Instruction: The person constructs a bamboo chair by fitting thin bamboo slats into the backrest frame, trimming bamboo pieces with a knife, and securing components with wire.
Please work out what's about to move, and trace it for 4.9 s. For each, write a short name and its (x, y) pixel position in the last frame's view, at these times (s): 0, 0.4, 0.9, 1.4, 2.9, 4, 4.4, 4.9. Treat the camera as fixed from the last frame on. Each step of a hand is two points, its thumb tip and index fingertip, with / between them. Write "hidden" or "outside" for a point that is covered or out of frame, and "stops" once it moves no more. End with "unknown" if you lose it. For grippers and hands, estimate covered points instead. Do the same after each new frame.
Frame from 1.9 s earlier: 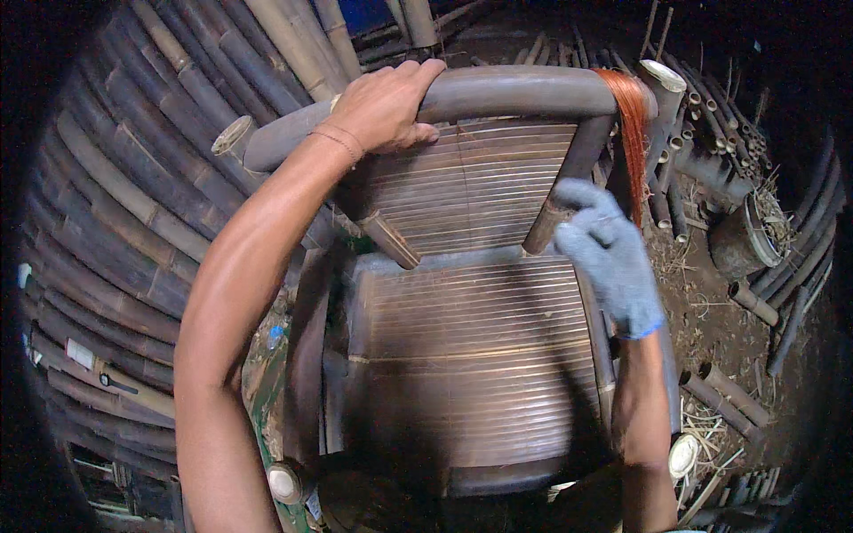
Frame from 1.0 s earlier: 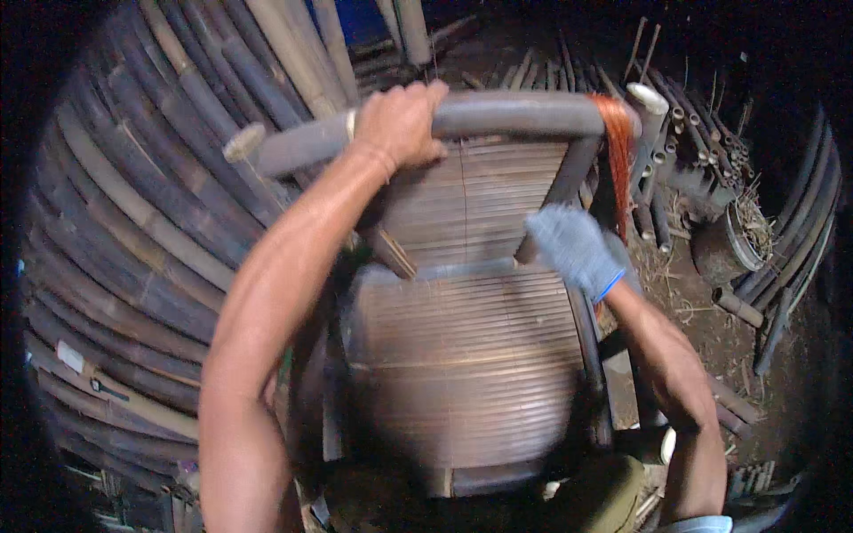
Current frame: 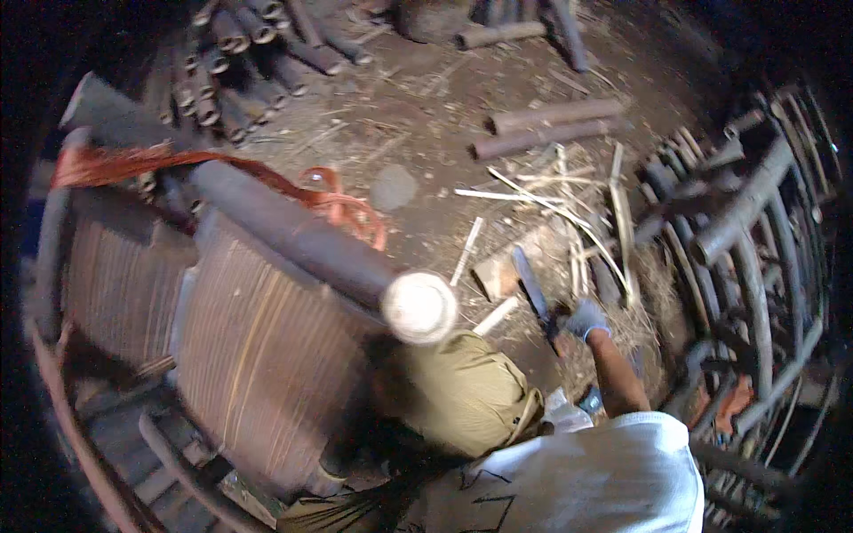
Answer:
bamboo chair with slatted seat: (227, 320) (201, 343) (184, 369) (182, 373) (180, 373) (173, 392) (192, 363) (192, 363)
long knife with wooden handle: (533, 286) (553, 279) (248, 131) (103, 173) (128, 198) (220, 216) (223, 211) (223, 246)
left hand: (65, 314)/(40, 298) (79, 302)/(40, 289) (82, 290)/(49, 285) (81, 292)/(49, 287) (76, 293)/(43, 280) (64, 312)/(39, 291) (226, 365)/(225, 361) (451, 532)/(442, 523)
right hand: (572, 319)/(579, 310) (560, 317)/(571, 308) (329, 194)/(323, 136) (133, 162)/(134, 115) (176, 210)/(184, 186) (265, 232)/(258, 213) (269, 237)/(264, 209) (247, 279)/(256, 249)

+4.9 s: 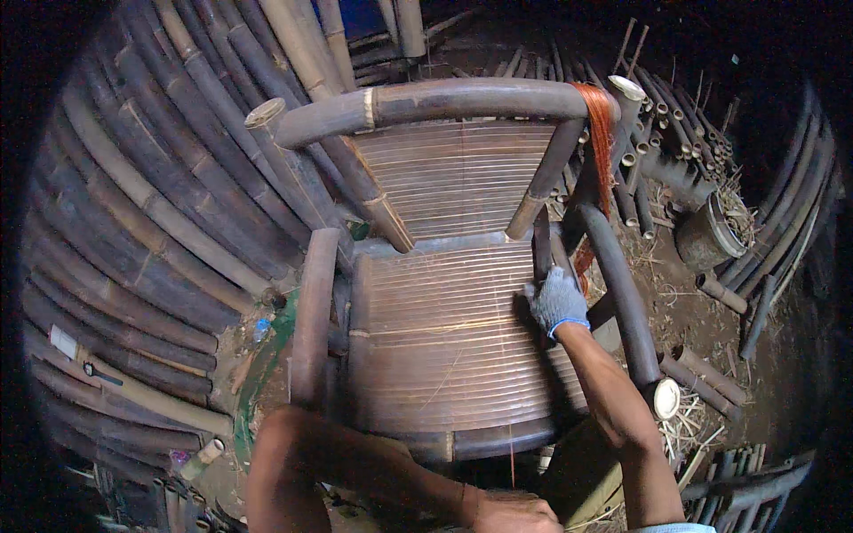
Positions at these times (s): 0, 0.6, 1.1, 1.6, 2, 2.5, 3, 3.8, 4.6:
bamboo chair with slatted seat: (456, 273) (464, 270) (458, 271) (464, 274) (464, 274) (466, 274) (467, 272) (468, 273) (479, 280)
long knife with wooden handle: (544, 251) (555, 267) (555, 267) (555, 267) (555, 267) (588, 253) (610, 154) (579, 174) (708, 465)
left hand: outside (476, 138)/(470, 74) (447, 121)/(436, 71) (485, 162)/(519, 126) (476, 392)/(490, 376) (427, 129)/(436, 72) (402, 125)/(390, 81) (412, 126)/(396, 84) (391, 103)/(382, 67)
right hand: (536, 285)/(556, 278) (627, 138)/(626, 123) (438, 206)/(448, 212) (553, 285)/(552, 258) (577, 268)/(610, 243) (607, 309)/(619, 271) (682, 222)/(664, 178) (589, 245)/(599, 200) (681, 485)/(694, 479)

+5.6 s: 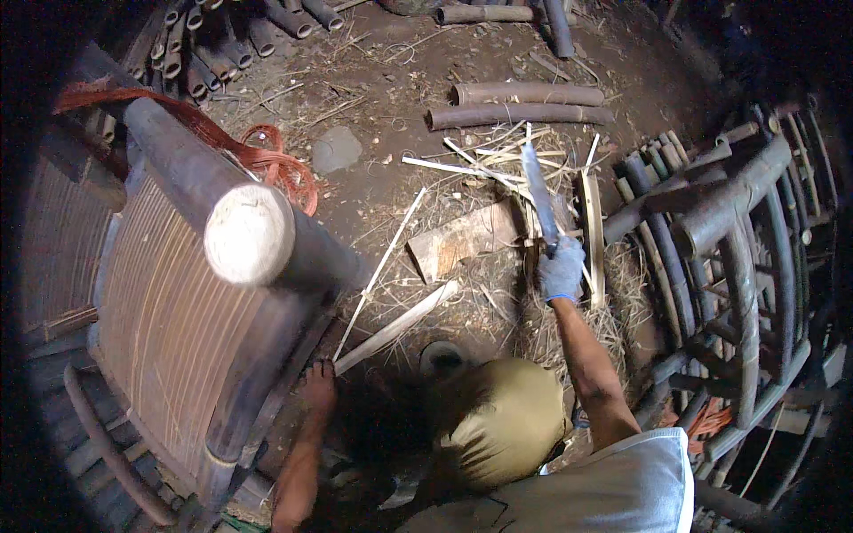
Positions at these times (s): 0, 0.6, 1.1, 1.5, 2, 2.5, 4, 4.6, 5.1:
long knife with wooden handle: (540, 200) (567, 212) (559, 243) (549, 277) (612, 271) (576, 287) (540, 250) (535, 248) (547, 254)
flat split bamboo slat: (397, 326) (394, 325) (400, 332) (408, 310) (466, 232) (491, 246) (490, 275) (488, 272) hidden
left hand: (328, 378)/(324, 360) (342, 381)/(333, 369) (361, 376)/(349, 361) (401, 327)/(383, 314) (486, 224)/(475, 200) (513, 262)/(505, 246) (531, 273)/(533, 263) (529, 273)/(529, 256) (555, 144)/(523, 136)
right hand: (550, 251)/(559, 243) (564, 261)/(574, 254) (536, 324)/(543, 295) (547, 332)/(554, 298) (604, 346)/(615, 310) (584, 343)/(582, 307) (576, 343)/(575, 323) (574, 334)/(574, 321) (553, 293)/(553, 289)

